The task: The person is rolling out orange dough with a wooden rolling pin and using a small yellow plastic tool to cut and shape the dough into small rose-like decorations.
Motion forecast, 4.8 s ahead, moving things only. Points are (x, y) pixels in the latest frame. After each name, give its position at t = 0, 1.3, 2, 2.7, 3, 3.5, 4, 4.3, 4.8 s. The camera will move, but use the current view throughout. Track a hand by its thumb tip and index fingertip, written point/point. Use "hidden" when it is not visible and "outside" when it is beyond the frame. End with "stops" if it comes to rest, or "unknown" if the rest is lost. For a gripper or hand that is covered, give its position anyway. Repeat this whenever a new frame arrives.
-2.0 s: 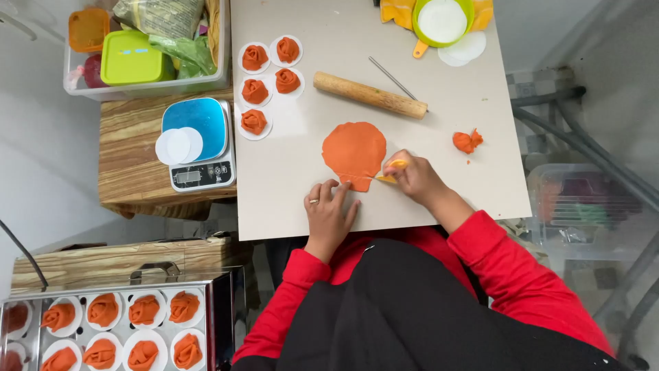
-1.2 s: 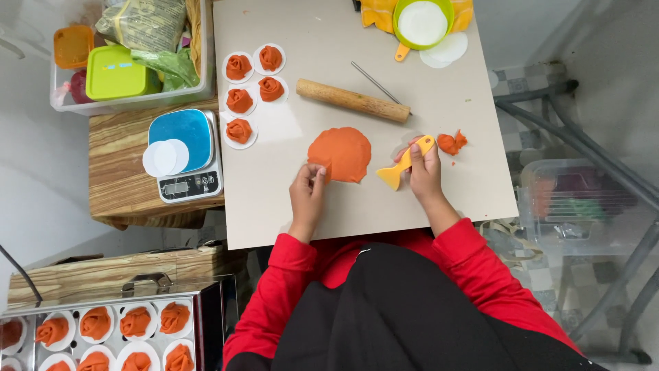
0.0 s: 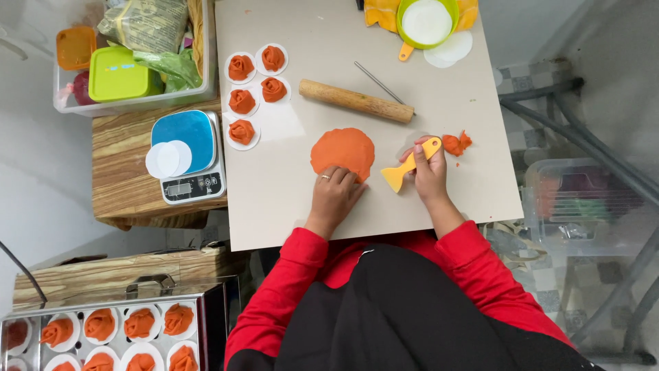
yellow plastic scraper: (411, 164) (398, 143) (398, 143) (398, 143) (406, 144) (414, 155) (356, 171) (362, 171) (398, 159)
left hand: (362, 182)/(354, 179) (358, 173)/(352, 174) (337, 174)/(338, 171) (347, 197)/(343, 178) (366, 214)/(355, 180) (368, 215)/(359, 192) (354, 208)/(345, 190) (355, 207)/(346, 190) (352, 194)/(354, 188)
right hand: (420, 146)/(417, 145) (360, 176)/(350, 165) (352, 167)/(357, 166) (362, 176)/(368, 170) (411, 164)/(416, 152) (415, 158)/(422, 153) (351, 174)/(354, 169) (360, 169)/(356, 172) (398, 155)/(399, 155)

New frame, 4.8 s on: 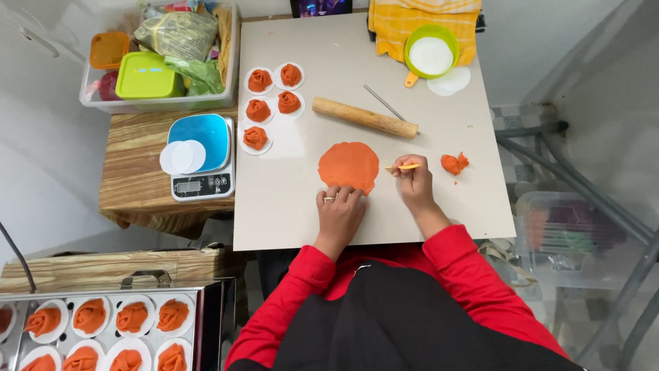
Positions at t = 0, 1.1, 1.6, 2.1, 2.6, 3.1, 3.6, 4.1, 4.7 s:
yellow plastic scraper: (404, 168) (414, 158) stops
left hand: (358, 201)/(360, 195) (363, 191)/(362, 194) (361, 184)/(359, 183) (362, 185)/(359, 186) (364, 184)/(363, 189) (366, 191)/(365, 186) (367, 186)/(365, 185) (366, 185)/(365, 187) (372, 190)/(364, 194)
right hand: (404, 166)/(405, 166) (417, 157)/(418, 157) stops

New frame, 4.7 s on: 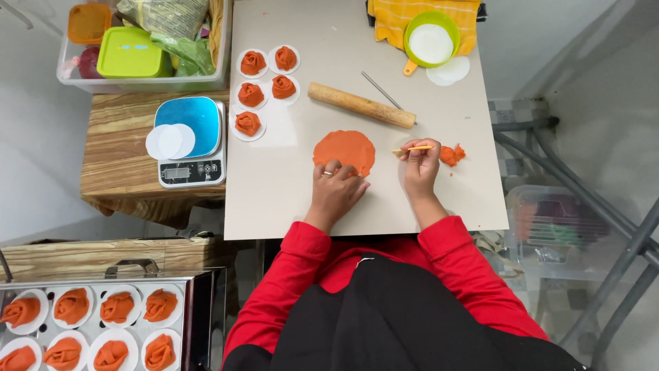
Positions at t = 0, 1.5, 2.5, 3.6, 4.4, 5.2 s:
yellow plastic scraper: (412, 149) (406, 151) (427, 149) stops
wooden rolling pin: (361, 105) (361, 105) (352, 111) (338, 141) (344, 153) (344, 156)
left hand: (366, 179)/(357, 182) (350, 172)/(340, 154) (316, 161)/(296, 142) (303, 160)/(294, 141) stops
right hand: (415, 149)/(417, 147) (382, 153)/(390, 157) (351, 125)/(359, 107) (312, 149)/(318, 148) (314, 159)/(321, 157) (318, 159)/(324, 160)

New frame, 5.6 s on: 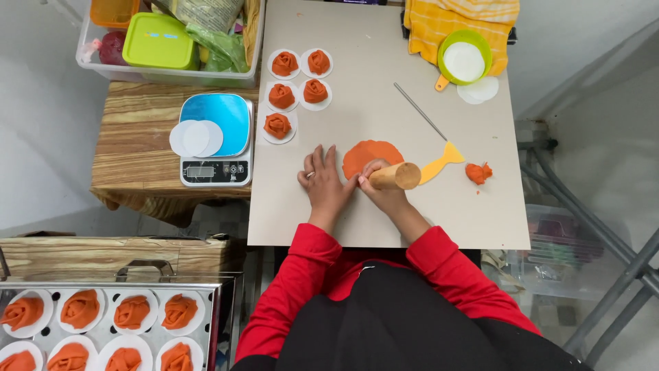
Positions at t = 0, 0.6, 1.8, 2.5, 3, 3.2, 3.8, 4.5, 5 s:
wooden rolling pin: (390, 177) (371, 177) (387, 174) (386, 154) (385, 146) (385, 152) (388, 162) (382, 134) (380, 132)
left hand: (356, 178)/(333, 149) (329, 166)/(319, 146) (365, 157)/(352, 132) (378, 124)/(343, 95) (372, 108)/(338, 84) (368, 120)/(335, 97) (376, 147)/(352, 122) (372, 101)/(348, 75) (366, 92)/(347, 67)
right hand: (358, 178)/(365, 177) (378, 190)/(388, 172) (400, 165)/(408, 138) (401, 126)/(411, 104) (402, 111)/(405, 95) (402, 131)/(403, 112) (398, 152)/(403, 124) (388, 106)/(395, 83) (386, 97)/(396, 77)

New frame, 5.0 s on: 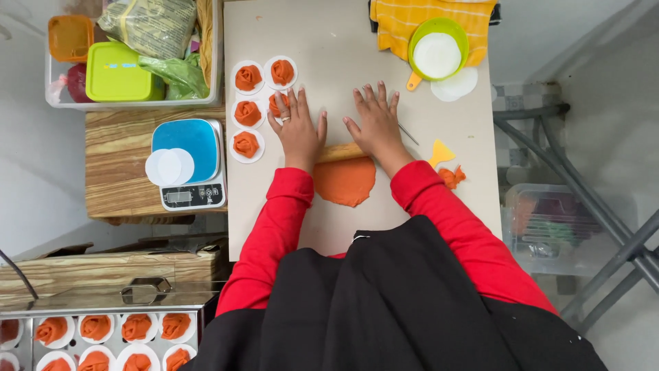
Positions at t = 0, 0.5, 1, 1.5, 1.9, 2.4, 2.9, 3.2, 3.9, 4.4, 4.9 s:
wooden rolling pin: (342, 153) (347, 172) (349, 196) (350, 201) (351, 198) (347, 174) (346, 161) (347, 181) (349, 205) (349, 188) (349, 192)
left hand: (325, 113)/(302, 90) (331, 154)/(308, 132) (338, 207)/(320, 182) (327, 220)/(321, 195) (340, 215)/(322, 189) (337, 167)/(314, 142) (331, 143)/(299, 116) (337, 179)/(308, 149) (339, 233)/(316, 203) (342, 201)/(311, 169) (334, 208)/(315, 179)
right hand: (344, 118)/(356, 93) (350, 160)/(360, 129) (364, 213)/(367, 185) (364, 227)/(368, 199) (371, 204)/(369, 184) (361, 153)/(361, 133) (357, 132)/(367, 107) (360, 170)/(367, 144) (365, 230)/(372, 199) (357, 201)/(373, 161) (361, 200)/(369, 172)

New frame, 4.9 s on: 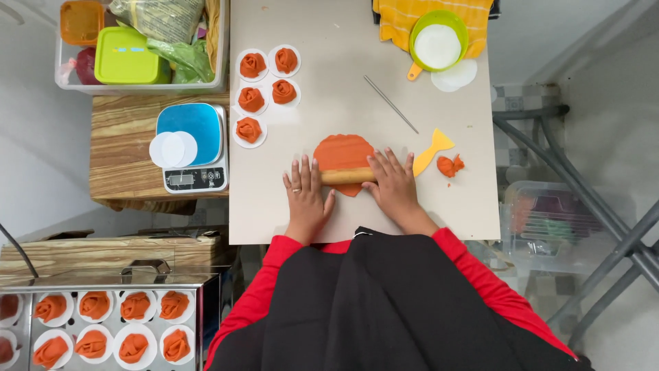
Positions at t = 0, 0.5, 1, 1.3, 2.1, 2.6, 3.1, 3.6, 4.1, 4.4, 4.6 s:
wooden rolling pin: (349, 176) (348, 162) (349, 135) (347, 136) (342, 134) (342, 134) (343, 130) (346, 114) (347, 102) stops
left hand: (334, 191)/(316, 161) (342, 165)/(314, 132) (334, 112)/(309, 83) (330, 110)/(311, 83) (320, 161)/(290, 134) (321, 160)/(296, 134) (322, 161)/(297, 134) (322, 161)/(298, 134) (324, 161)/(299, 135) (324, 161)/(299, 135) (324, 161)/(304, 138)
right hand: (361, 185)/(369, 157) (355, 159)/(370, 127) (357, 104)/(374, 75) (356, 104)/(368, 80) (360, 134)/(360, 120) (333, 146)/(328, 130) (327, 134)/(324, 118) (330, 124)/(330, 102) (327, 153)/(329, 139) (333, 154)/(334, 140) (355, 166)/(354, 152)

